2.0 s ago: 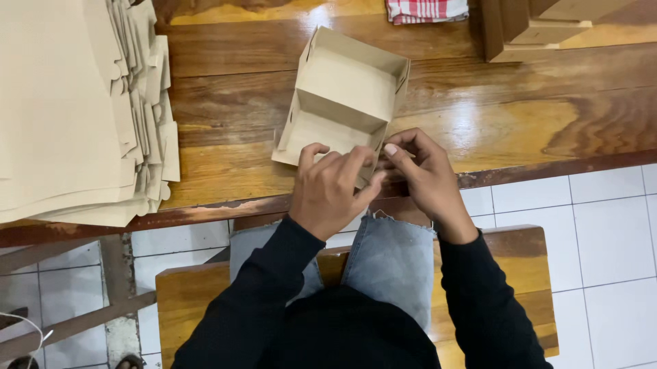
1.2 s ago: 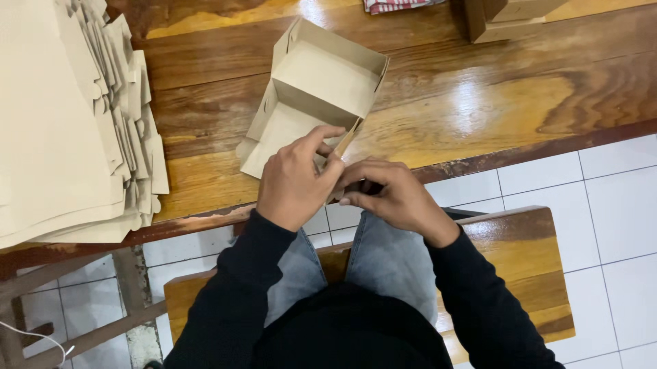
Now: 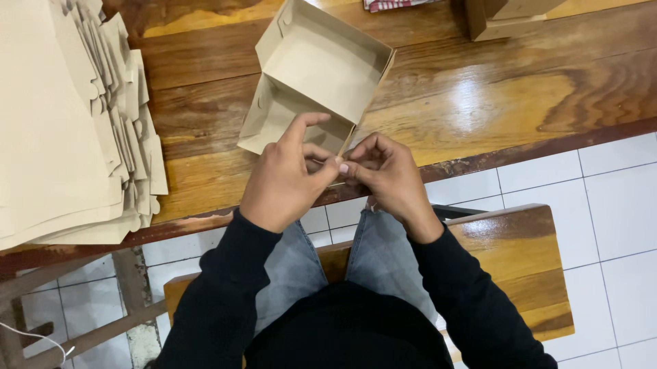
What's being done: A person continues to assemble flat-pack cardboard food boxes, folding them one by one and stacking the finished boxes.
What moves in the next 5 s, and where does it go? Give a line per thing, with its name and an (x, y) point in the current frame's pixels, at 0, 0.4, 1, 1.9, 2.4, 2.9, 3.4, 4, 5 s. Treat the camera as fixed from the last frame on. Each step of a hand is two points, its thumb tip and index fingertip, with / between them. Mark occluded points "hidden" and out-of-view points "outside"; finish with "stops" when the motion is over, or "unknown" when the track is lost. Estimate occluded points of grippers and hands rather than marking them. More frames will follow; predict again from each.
brown cardboard food box: (313, 95) (313, 98) (306, 100) (307, 118) (305, 120) (277, 132) (278, 130) (276, 132) (286, 120)
left hand: (333, 162)/(330, 117) (338, 165)/(337, 114) (333, 171)/(332, 97) (253, 160)/(273, 142) (295, 177)/(292, 170) (321, 166)/(325, 163) (318, 161)/(322, 161) (321, 168)/(332, 163) (329, 179)/(333, 182)
right hand: (340, 167)/(352, 155) (342, 166)/(355, 150) (360, 159)/(369, 148) (359, 127)/(370, 116) (329, 196)/(332, 192) (340, 165)/(354, 158) (343, 166)/(346, 165) (347, 168)/(350, 162) (348, 114)/(348, 72)

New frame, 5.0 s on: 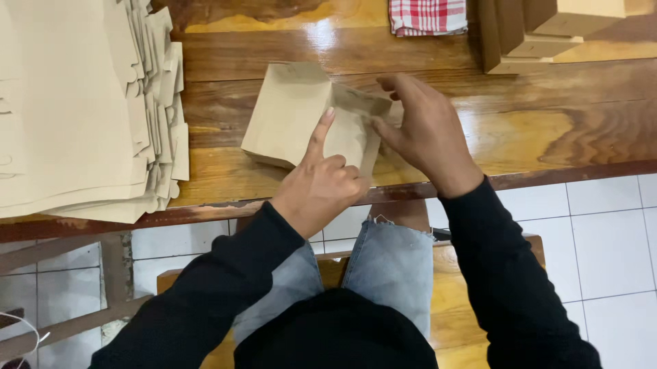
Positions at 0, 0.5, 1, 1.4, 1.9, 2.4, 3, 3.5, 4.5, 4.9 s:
brown cardboard food box: (316, 121) (341, 107) (340, 105) (325, 112) (324, 111) (330, 139) (333, 145) (335, 138) stops
left hand: (349, 181)/(353, 184) (315, 171)/(314, 161) (291, 133)/(282, 100) (278, 63)/(243, 43) (271, 83)/(269, 35) (272, 159)/(283, 133) (297, 185)/(284, 128) (307, 170)/(289, 119) (307, 170)/(290, 119) (302, 165)/(292, 120)
right hand: (374, 122)/(381, 84) (396, 129)/(397, 102) (383, 129)/(393, 100) (350, 136)/(387, 107) (389, 86)/(390, 57) (389, 151)/(373, 116) (377, 162)/(397, 121) (360, 148)/(392, 116) (359, 143)/(382, 114) (364, 158)/(382, 111)

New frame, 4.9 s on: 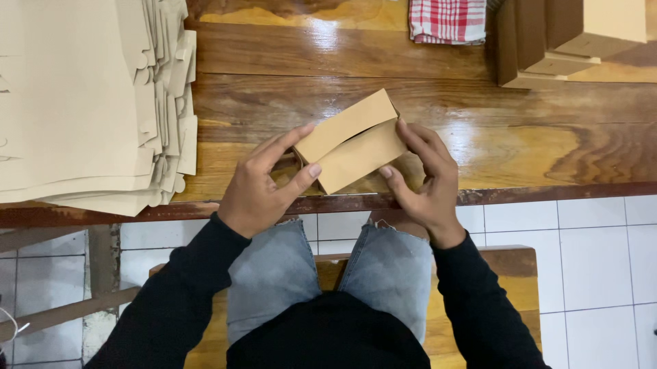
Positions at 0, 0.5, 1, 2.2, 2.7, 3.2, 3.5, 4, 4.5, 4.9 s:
brown cardboard food box: (350, 141) (358, 162) (350, 128) (347, 136) (346, 136) (345, 135) (345, 137) (344, 140) (346, 142) (445, 55)
left hand: (320, 169)/(312, 122) (330, 207)/(327, 131) (345, 174)/(325, 149) (343, 136)/(343, 99) (343, 140)/(340, 100) (342, 142)/(341, 102) (344, 141)/(341, 101) (344, 166)/(337, 105) (344, 171)/(316, 82) (328, 152)/(293, 70)
right hand: (381, 165)/(404, 120) (388, 202)/(391, 121) (374, 163)/(392, 144) (352, 146)/(361, 107) (350, 147)/(361, 107) (350, 149)/(359, 108) (350, 147)/(362, 106) (355, 174)/(359, 110) (370, 182)/(359, 114) (442, 123)/(480, 54)

